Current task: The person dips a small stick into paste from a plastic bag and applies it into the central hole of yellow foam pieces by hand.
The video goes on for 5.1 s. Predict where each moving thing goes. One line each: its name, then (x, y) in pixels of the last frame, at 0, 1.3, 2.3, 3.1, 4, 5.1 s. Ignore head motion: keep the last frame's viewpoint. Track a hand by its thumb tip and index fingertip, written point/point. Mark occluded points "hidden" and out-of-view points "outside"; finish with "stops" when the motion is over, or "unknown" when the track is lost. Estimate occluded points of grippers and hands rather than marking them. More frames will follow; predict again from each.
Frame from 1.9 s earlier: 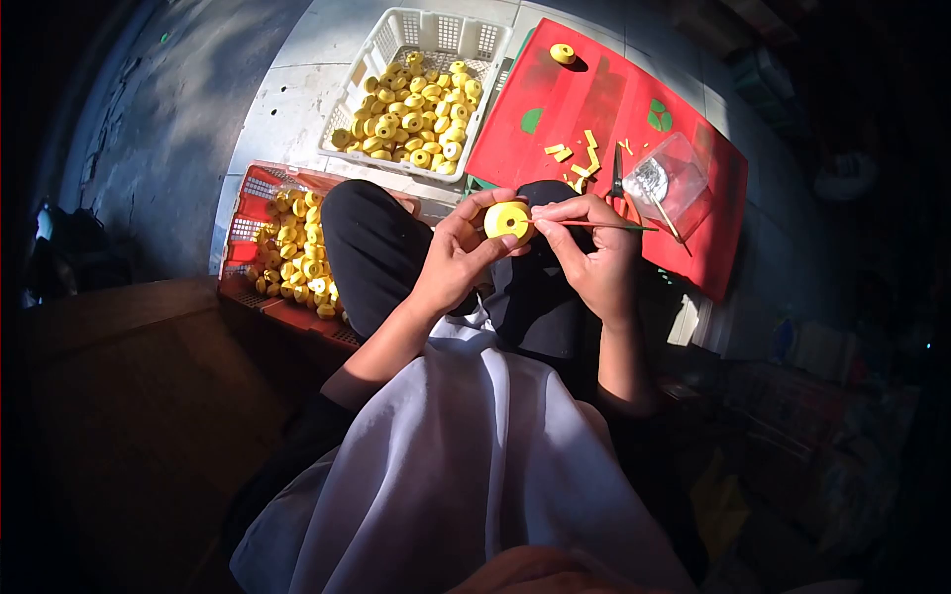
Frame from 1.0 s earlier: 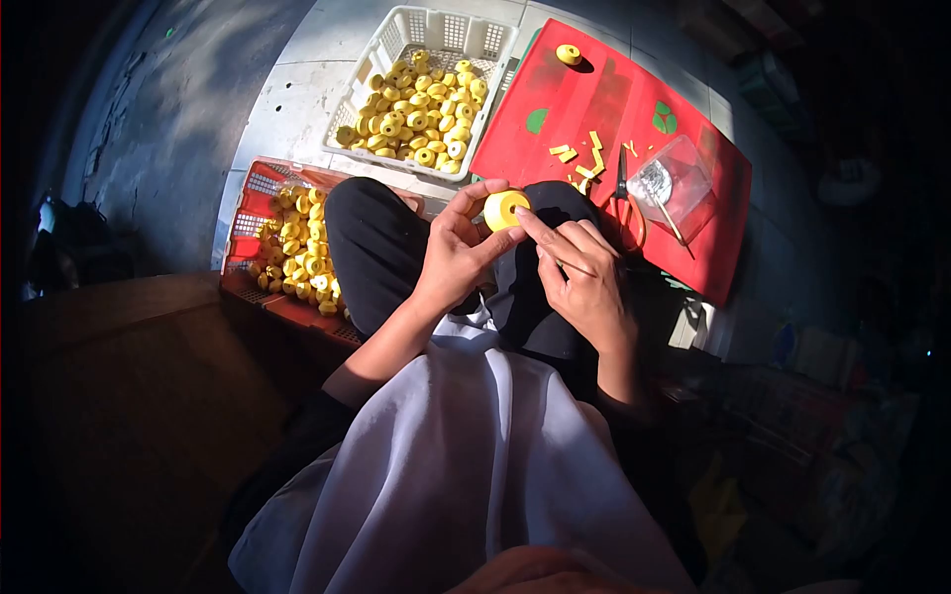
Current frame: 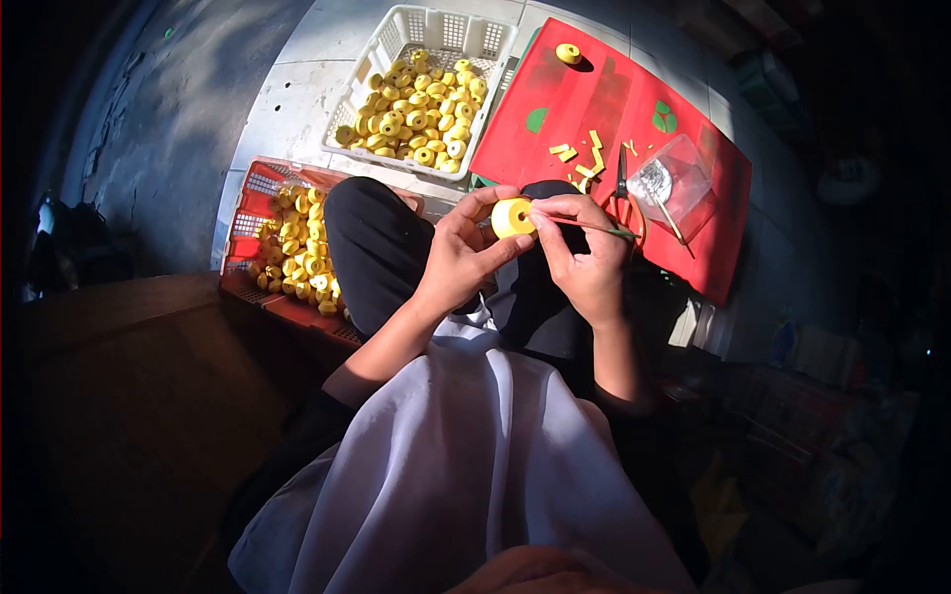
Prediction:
yellow foam piece with central hole: (513, 218) (506, 223) (497, 208) (491, 197) stops
thin green-tipped stick: (584, 224) (573, 193) (624, 201) (607, 213) (559, 214) (555, 221)
left hand: (525, 240)/(515, 192) (513, 237)/(509, 196) (508, 233)/(496, 181) (469, 195)/(501, 184) (468, 185)/(522, 201) (466, 186)/(509, 195)
right hand: (541, 213)/(547, 208) (522, 204)/(535, 203) (583, 208)/(565, 206) (563, 209)/(561, 199) (527, 207)/(522, 197) (518, 204)/(517, 200)

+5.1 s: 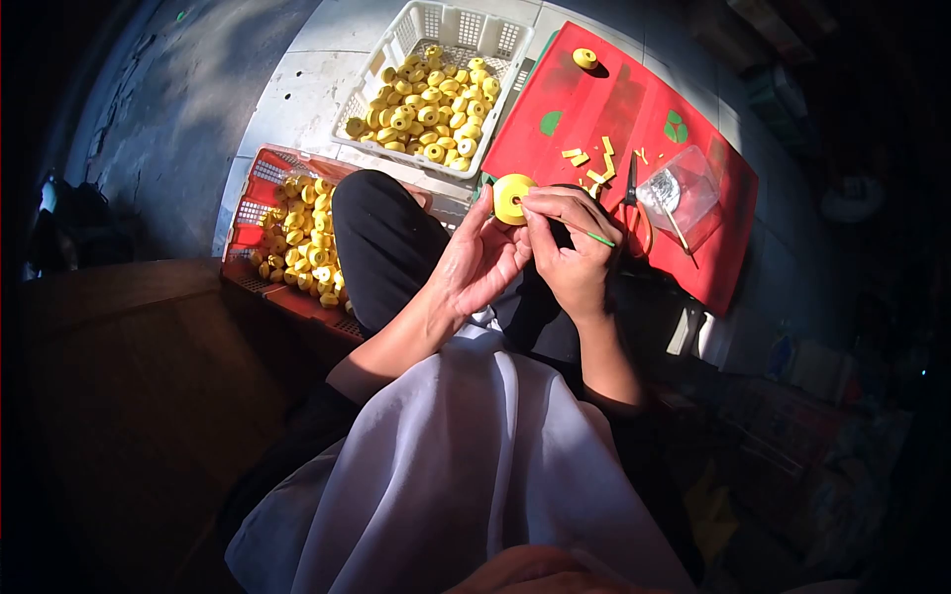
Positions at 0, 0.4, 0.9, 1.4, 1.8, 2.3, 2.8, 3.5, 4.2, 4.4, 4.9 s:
yellow foam piece with central hole: (513, 199) (509, 199) (514, 208) (516, 214) (513, 213) (513, 215) (513, 215) (512, 214) (513, 213) (423, 165) hidden
thin green-tipped stick: (572, 226) (576, 217) (623, 213) (582, 220) (578, 225) (575, 220) (575, 219) (576, 218) (584, 220) (655, 208) (726, 220)
left hand: (483, 185)/(525, 197) (478, 186)/(521, 200) (523, 230)/(509, 182) (525, 237)/(513, 189) (523, 239)/(510, 188) (524, 239)/(511, 188) (527, 240)/(513, 190) (523, 239)/(510, 190) (516, 234)/(505, 185) (434, 182)/(405, 143) (305, 161)/(299, 153)
right hand: (535, 206)/(536, 202) (536, 207)/(535, 202) (582, 206)/(579, 199) (542, 213)/(543, 207) (538, 214)/(537, 206) (538, 212)/(537, 203) unknown

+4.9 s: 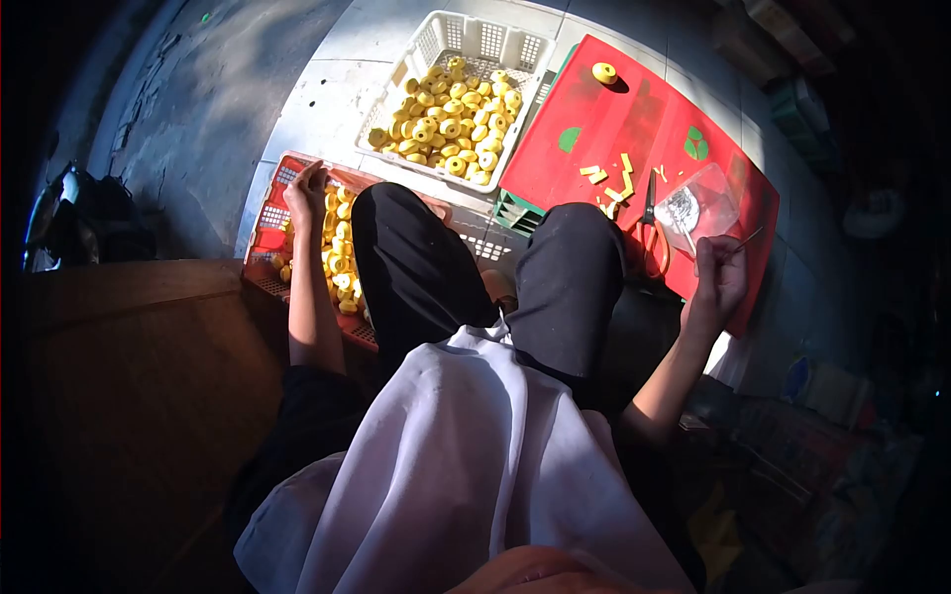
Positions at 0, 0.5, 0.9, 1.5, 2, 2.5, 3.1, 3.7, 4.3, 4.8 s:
yellow foam piece with central hole: hidden hidden hidden (516, 189) hidden hidden hidden hidden hidden (658, 205)
thin green-tipped stick: (739, 245) (729, 303) (728, 283) (725, 256) hidden hidden hidden hidden hidden hidden
pale wooden paste stick: (692, 247) (692, 247) (692, 247) (692, 247) (707, 222) (695, 216) (697, 221) (713, 224) (702, 228) (723, 252)
left hand: (325, 172)/(320, 164) (480, 175)/(488, 170) (485, 170)/(479, 165) (532, 152)/(544, 161) (656, 262)/(679, 232) (650, 263)/(682, 223) (653, 262)/(683, 224) (653, 258)/(677, 218) (643, 261)/(678, 219) (664, 213)/(665, 178)
right hand: (706, 243)/(711, 236) (721, 290)/(714, 286) (717, 311)/(715, 310) (705, 257)/(709, 255) (712, 227)/(715, 226) (703, 223)/(705, 224) (709, 229)/(709, 225) (723, 239)/(725, 230) (713, 234)/(715, 231) (749, 272)/(744, 267)

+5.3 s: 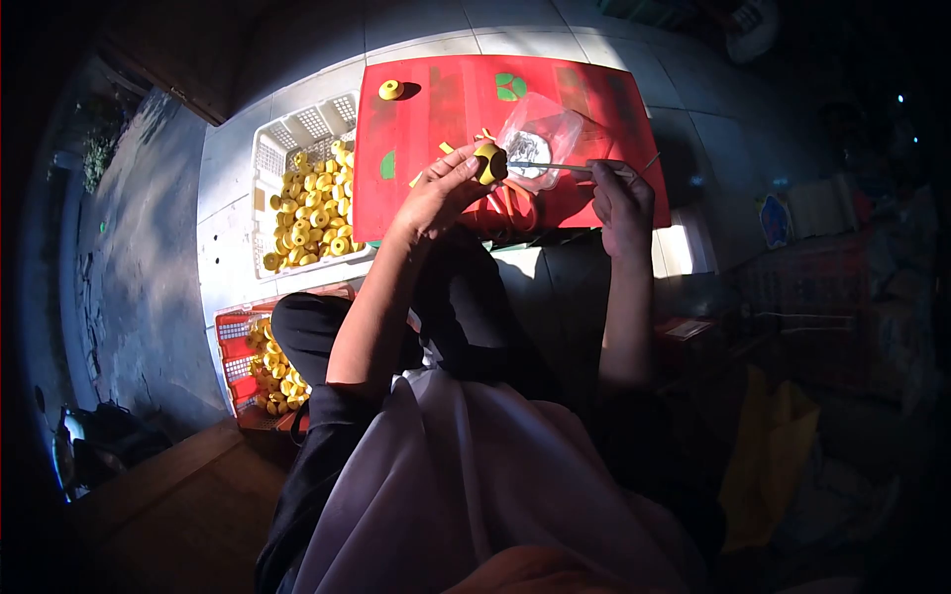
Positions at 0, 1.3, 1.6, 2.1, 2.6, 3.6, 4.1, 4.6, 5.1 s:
yellow foam piece with central hole: (489, 163) (491, 172) (492, 172) (500, 184) (486, 176) (455, 161) (390, 217) (382, 224) (380, 236)
thin green-tipped stick: (642, 169) (572, 212) (567, 209) hidden hidden hidden (568, 200) (533, 222) (505, 282)
pale wooden paste stick: (553, 166) (540, 184) (544, 181) (580, 154) (543, 150) (577, 160) (450, 197) (450, 217) (432, 237)
left hand: (473, 159)/(489, 145) (480, 150)/(500, 167) (477, 150)/(501, 167) (495, 163)/(505, 167) (524, 218)/(513, 179) (422, 159)/(457, 158) (355, 218)/(409, 213) (349, 225)/(404, 223) (351, 234)/(384, 227)
right hand: (600, 167)/(591, 166) (554, 190)/(550, 181) (555, 185)/(553, 178) (589, 158)/(588, 154) (548, 154)/(549, 150) (621, 165)/(611, 156) (505, 195)/(492, 183) (473, 219)/(466, 208) (461, 240)/(441, 238)

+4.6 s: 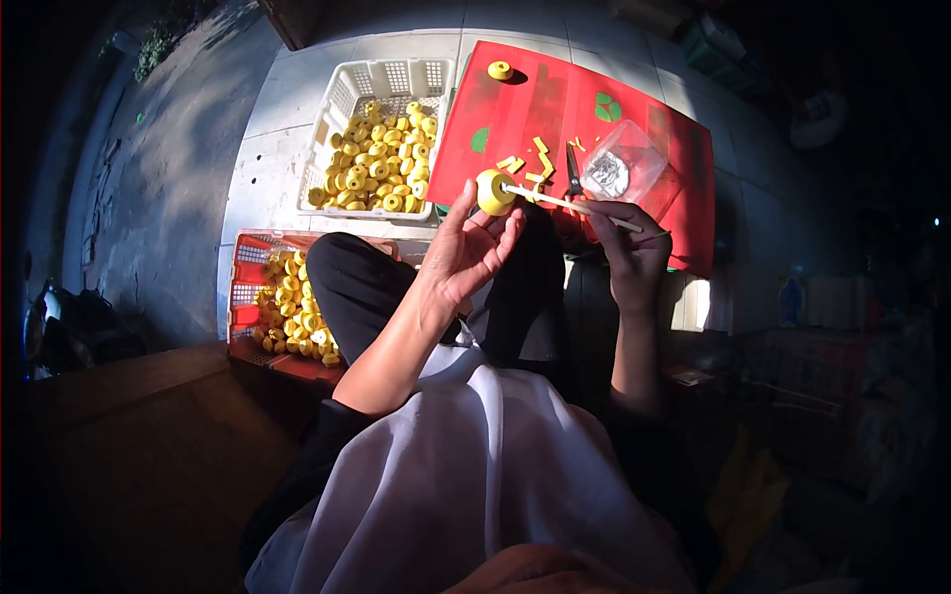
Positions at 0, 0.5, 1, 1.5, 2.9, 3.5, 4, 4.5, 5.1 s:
yellow foam piece with central hole: (495, 192) (494, 202) (492, 209) (498, 213) (499, 216) (494, 213) (489, 211) (477, 211) (467, 212)
thin green-tipped stick: (646, 238) (627, 280) (623, 291) (603, 291) (627, 285) (608, 297) (608, 292) (644, 185) (536, 238)
pale wooden paste stick: (572, 208) (570, 220) (553, 221) (546, 224) (570, 234) (564, 235) (563, 235) (595, 222) (625, 211)
left hand: (463, 181)/(513, 198) (468, 190)/(499, 195) (466, 195)/(497, 202) (471, 199)/(501, 207) (471, 199)/(503, 206) (468, 195)/(503, 203) (461, 193)/(497, 203) (452, 204)/(491, 204) (448, 221)/(467, 197)
right hand: (596, 217)/(591, 205) (596, 232)/(584, 224) (592, 244)/(583, 238) (584, 243)/(575, 232) (577, 241)/(586, 224) (568, 243)/(578, 226) (574, 238)/(577, 225) (640, 191)/(645, 187) (507, 236)/(504, 204)

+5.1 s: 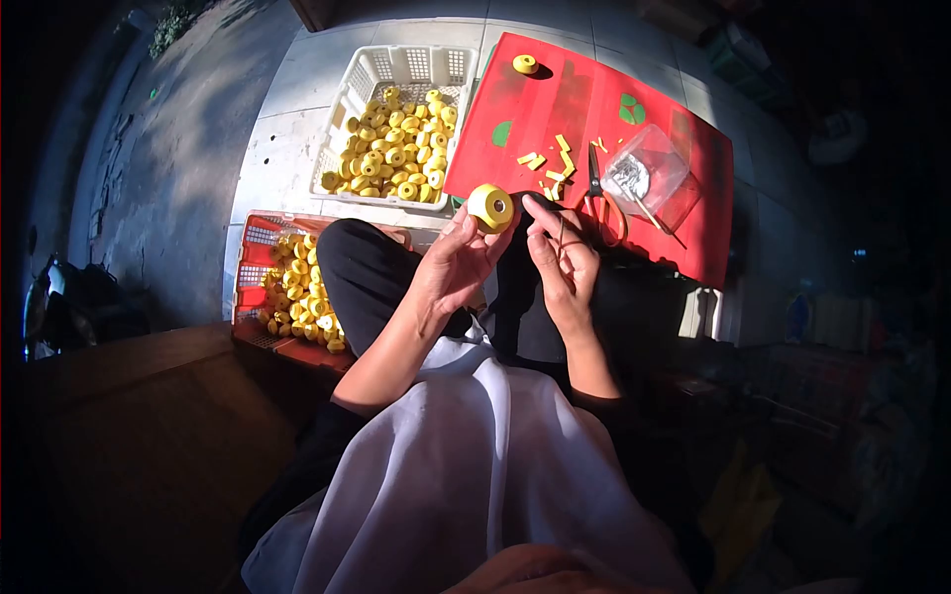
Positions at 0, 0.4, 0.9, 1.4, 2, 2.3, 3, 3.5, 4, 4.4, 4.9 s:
yellow foam piece with central hole: (490, 208) (484, 214) (448, 213) (424, 232) (429, 231) (437, 231) (441, 235) (471, 226) stops
thin green-tipped stick: (560, 241) (512, 252) (578, 154) hidden hidden hidden (619, 159) (571, 199) (544, 206) (529, 209) (501, 241)
small yellow foam strip: hidden hidden hidden hidden hidden (556, 175) (562, 174) (526, 212) (488, 225) (482, 227) (473, 230)
left hand: (471, 217)/(490, 192) (467, 224)/(487, 199) (426, 224)/(452, 199) (400, 240)/(427, 218) (402, 238)/(433, 217) (408, 240)/(443, 216) (412, 243)/(449, 222) (454, 238)/(469, 203) (464, 244)/(464, 204) stops
right hand: (531, 236)/(529, 203) (493, 250)/(494, 212) (558, 162)/(559, 167) (560, 163)/(555, 161) (548, 162)/(545, 153) (566, 177)/(561, 169) (572, 182)/(568, 169) (532, 220)/(529, 206) (496, 225)/(492, 217) stops

